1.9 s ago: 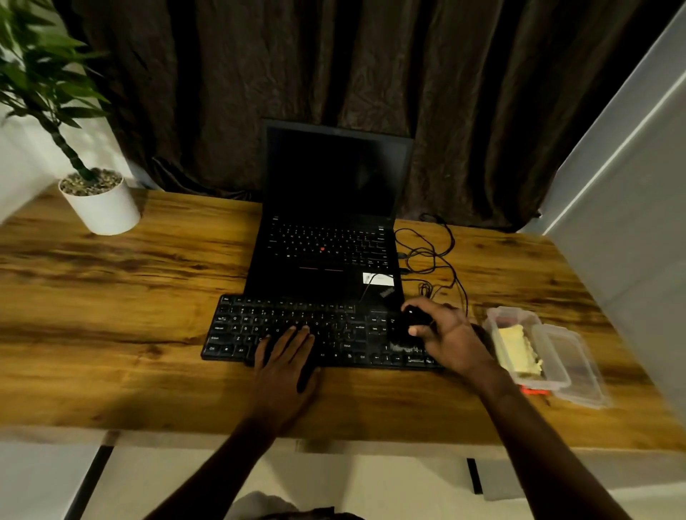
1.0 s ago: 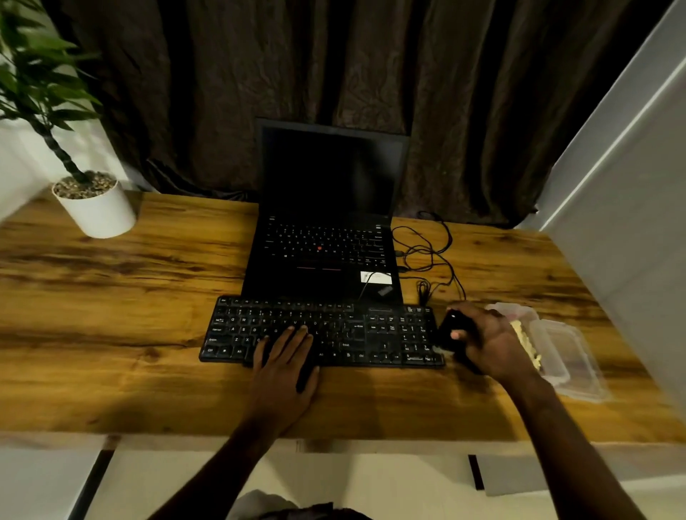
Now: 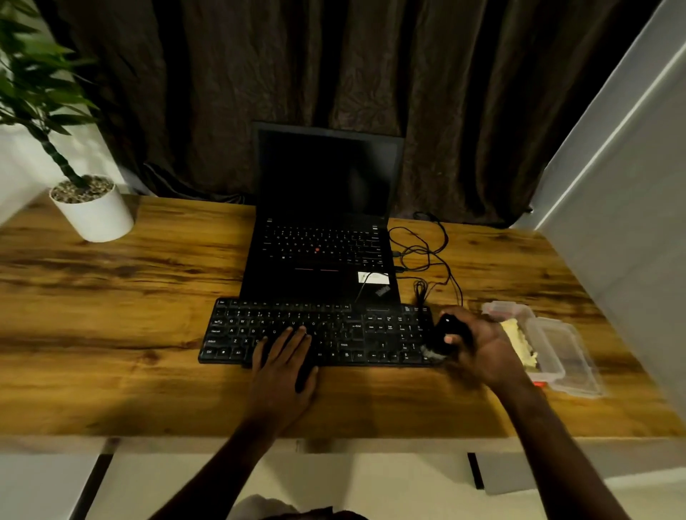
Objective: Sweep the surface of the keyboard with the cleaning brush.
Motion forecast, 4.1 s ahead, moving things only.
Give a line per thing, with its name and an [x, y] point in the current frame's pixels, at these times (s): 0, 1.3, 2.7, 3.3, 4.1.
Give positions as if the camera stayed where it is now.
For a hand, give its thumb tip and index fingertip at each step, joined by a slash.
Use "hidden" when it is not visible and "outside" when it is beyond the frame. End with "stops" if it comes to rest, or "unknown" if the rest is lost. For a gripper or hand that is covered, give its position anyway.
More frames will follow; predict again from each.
black cleaning brush: [446, 333] [421, 340] [420, 329] [273, 316] [350, 304]
left hand: [315, 367]/[307, 340] [315, 367]/[306, 339] [252, 358]/[237, 334] [203, 367]/[199, 349] [208, 375]/[204, 342]
right hand: [446, 342]/[439, 310] [420, 348]/[413, 318] [423, 342]/[412, 308] [272, 324]/[258, 298] [352, 316]/[358, 293]

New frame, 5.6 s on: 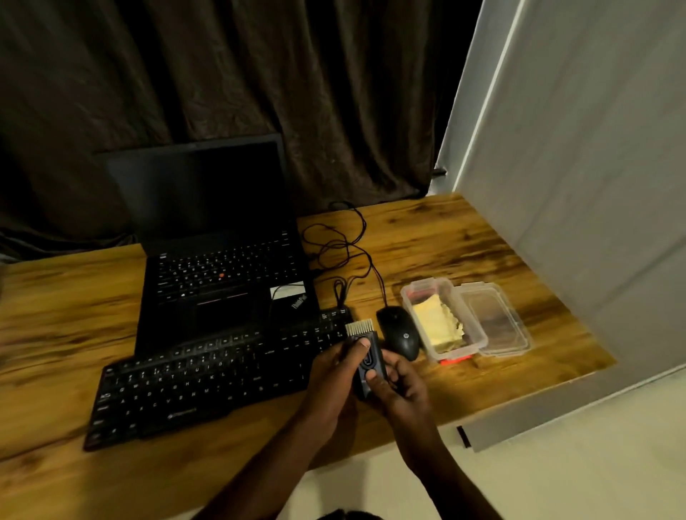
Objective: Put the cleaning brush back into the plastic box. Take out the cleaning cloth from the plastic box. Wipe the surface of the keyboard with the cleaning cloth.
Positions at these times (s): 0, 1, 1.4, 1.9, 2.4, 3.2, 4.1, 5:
black cleaning brush: [367, 359] [390, 373] [393, 372] [408, 390] [412, 390] hidden [382, 375] [382, 375]
yellow cleaning cloth: [437, 322] [437, 322] [437, 322] [437, 322] [429, 323] [342, 311] [153, 365] [112, 384]
left hand: [367, 343]/[376, 341] [384, 381]/[382, 370] [385, 383]/[383, 367] [416, 360]/[421, 327] [425, 362]/[433, 329] [341, 300]/[350, 297] [155, 370]/[162, 351] [112, 408]/[108, 364]
right hand: [371, 377]/[373, 354] [397, 387]/[403, 374] [401, 381]/[404, 380] [438, 305]/[434, 292] [427, 317]/[423, 296] [346, 344]/[343, 327] [139, 388]/[197, 324] [82, 401]/[112, 381]

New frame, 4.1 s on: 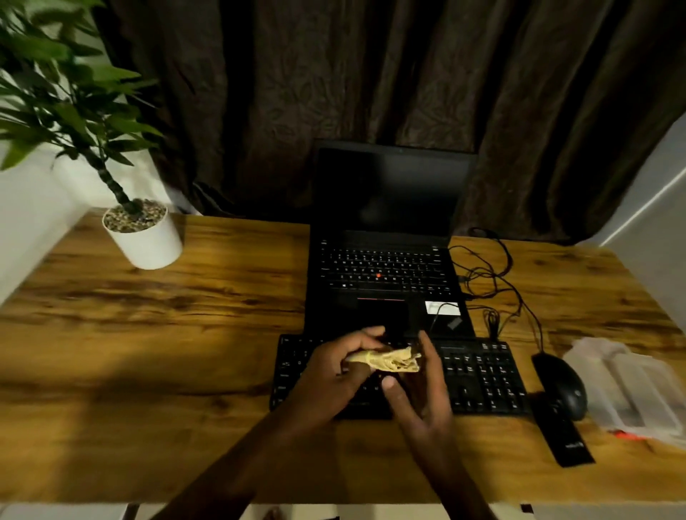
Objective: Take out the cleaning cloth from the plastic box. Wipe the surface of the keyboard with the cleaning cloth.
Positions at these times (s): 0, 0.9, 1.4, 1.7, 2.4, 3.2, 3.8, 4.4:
yellow cleaning cloth: [386, 359] [333, 362] [307, 344] [284, 349] [280, 350] [291, 351] [302, 352] [346, 349]
left hand: [372, 362]/[386, 346] [333, 386]/[330, 343] [291, 392]/[280, 330] [293, 406]/[278, 352] [288, 406]/[281, 363] [289, 406]/[288, 369] stops
right hand: [385, 380]/[419, 330] [323, 374]/[330, 360] [325, 364]/[320, 333] [308, 381]/[289, 353] [306, 364]/[294, 350] [317, 365]/[308, 353] [327, 369]/[317, 353] [372, 369]/[357, 354]

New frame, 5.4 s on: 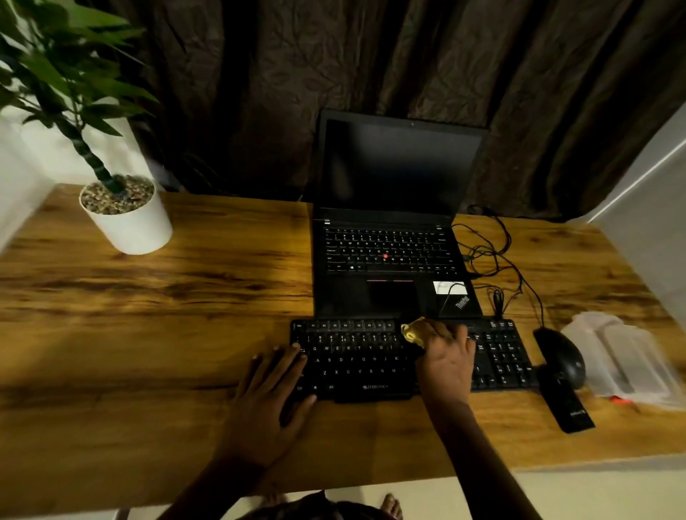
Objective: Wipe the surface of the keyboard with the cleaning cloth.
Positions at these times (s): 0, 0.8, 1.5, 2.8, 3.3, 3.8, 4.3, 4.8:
yellow cleaning cloth: [414, 332] [419, 334] [370, 335] [297, 386] [298, 408] [325, 410] [379, 406] [400, 406]
left hand: [310, 397]/[303, 356] [311, 396]/[303, 357] [312, 395]/[294, 350] [314, 403]/[265, 335] [315, 418]/[275, 342] [309, 402]/[294, 350] stops
right hand: [432, 362]/[416, 333] [434, 366]/[423, 335] [385, 353]/[374, 332] [321, 396]/[292, 382] [310, 430]/[292, 392] [339, 433]/[325, 408] [390, 424]/[388, 402] [415, 427]/[411, 401]

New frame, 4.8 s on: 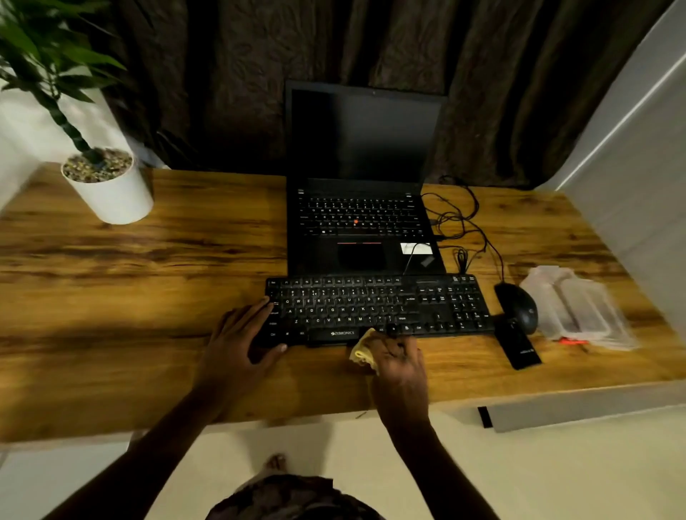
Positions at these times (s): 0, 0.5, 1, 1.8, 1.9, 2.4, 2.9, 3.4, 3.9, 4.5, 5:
yellow cleaning cloth: [364, 350] [398, 347] [410, 345] [402, 329] [397, 327] [391, 327] [355, 330] [324, 332] [293, 336] [273, 332] [286, 330]
left hand: [283, 344]/[269, 302] [282, 345]/[269, 302] [282, 343]/[268, 301] [282, 343]/[268, 301] [283, 344]/[268, 301] [282, 344]/[268, 302] [282, 342]/[270, 302] [283, 340]/[260, 294] stops
right hand: [378, 367]/[373, 344] [402, 360]/[397, 340] [404, 363]/[413, 340] [398, 349]/[407, 324] [400, 348]/[407, 322] [404, 351]/[399, 321] [358, 360]/[357, 328] [328, 359]/[327, 326] [299, 360]/[297, 326] [285, 337]/[276, 319] [307, 329]/[291, 318]

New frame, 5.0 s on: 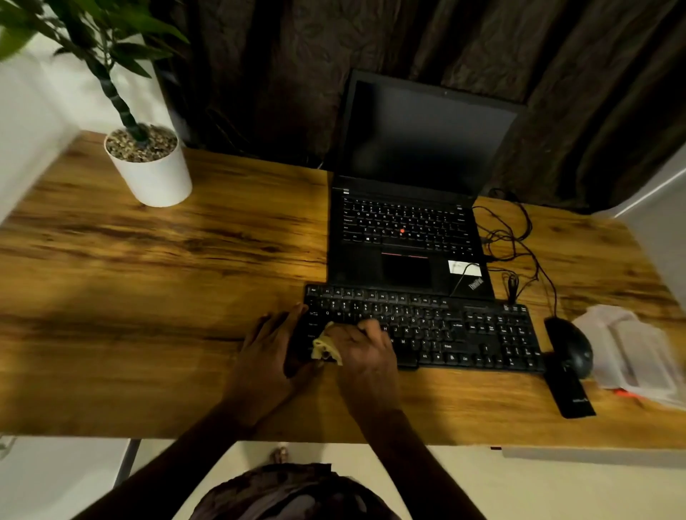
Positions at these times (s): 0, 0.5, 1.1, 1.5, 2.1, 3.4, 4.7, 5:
yellow cleaning cloth: [326, 346] [381, 346] [409, 347] [436, 349] [421, 342] [414, 334] [335, 331] [307, 331]
right hand: [349, 349]/[331, 334] [402, 360]/[392, 336] [435, 374]/[418, 338] [459, 384]/[443, 344] [435, 370]/[425, 334] [431, 363]/[426, 330] [349, 345]/[343, 325] [319, 352]/[313, 320]

